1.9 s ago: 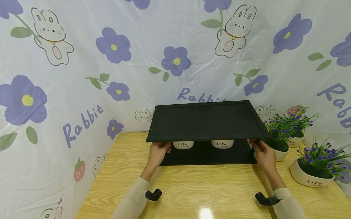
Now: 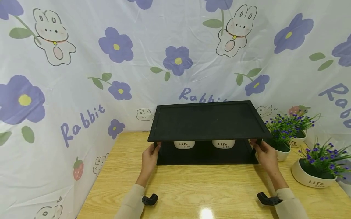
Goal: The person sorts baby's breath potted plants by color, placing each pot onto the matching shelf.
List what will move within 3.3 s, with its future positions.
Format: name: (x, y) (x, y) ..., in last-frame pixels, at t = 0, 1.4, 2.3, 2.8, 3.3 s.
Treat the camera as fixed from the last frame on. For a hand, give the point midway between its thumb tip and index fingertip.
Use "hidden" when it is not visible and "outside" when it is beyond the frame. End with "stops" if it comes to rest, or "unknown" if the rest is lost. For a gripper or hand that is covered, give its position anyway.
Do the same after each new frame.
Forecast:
right hand: (247, 141) (285, 161) unknown

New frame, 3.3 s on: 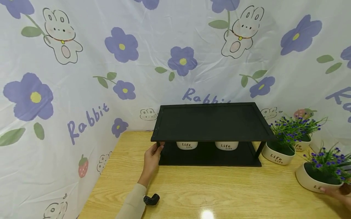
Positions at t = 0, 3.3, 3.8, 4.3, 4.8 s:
white pot with purple flowers and long grass: (322, 173) hidden hidden (309, 116) (291, 110)

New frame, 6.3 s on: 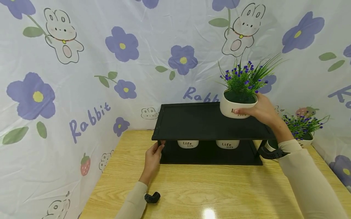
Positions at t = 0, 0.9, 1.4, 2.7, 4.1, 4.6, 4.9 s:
white pot with purple flowers and long grass: (240, 97) (206, 97) (190, 100) (177, 107) stops
right hand: (239, 99) (205, 97) (189, 100) (175, 108) (190, 104) (217, 99) (239, 101)

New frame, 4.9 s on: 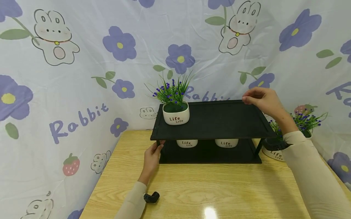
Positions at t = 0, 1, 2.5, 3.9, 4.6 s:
right hand: (237, 98) (289, 112) (286, 144) (280, 146) (281, 146)

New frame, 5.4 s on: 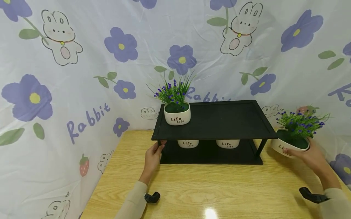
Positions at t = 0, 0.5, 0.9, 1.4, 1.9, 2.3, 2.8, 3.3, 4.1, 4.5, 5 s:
white pot with purple flowers: (292, 139) (297, 132) (300, 127) (300, 122) (299, 115) (295, 108) (280, 102) (259, 96) (235, 94) (226, 96) (218, 100)
right hand: (289, 141) (294, 134) (297, 130) (298, 125) (298, 118) (293, 111) (277, 104) (257, 97) (230, 99) (221, 99) (217, 100)

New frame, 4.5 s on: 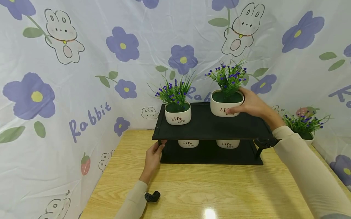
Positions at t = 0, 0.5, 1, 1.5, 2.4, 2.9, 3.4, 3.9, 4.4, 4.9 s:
white pot with purple flowers: (227, 97) (219, 100) (213, 101) (209, 105) stops
right hand: (222, 100) (217, 100) (210, 103) (208, 106) (208, 106) (218, 102) (244, 103) (270, 109) (295, 119) (305, 127)

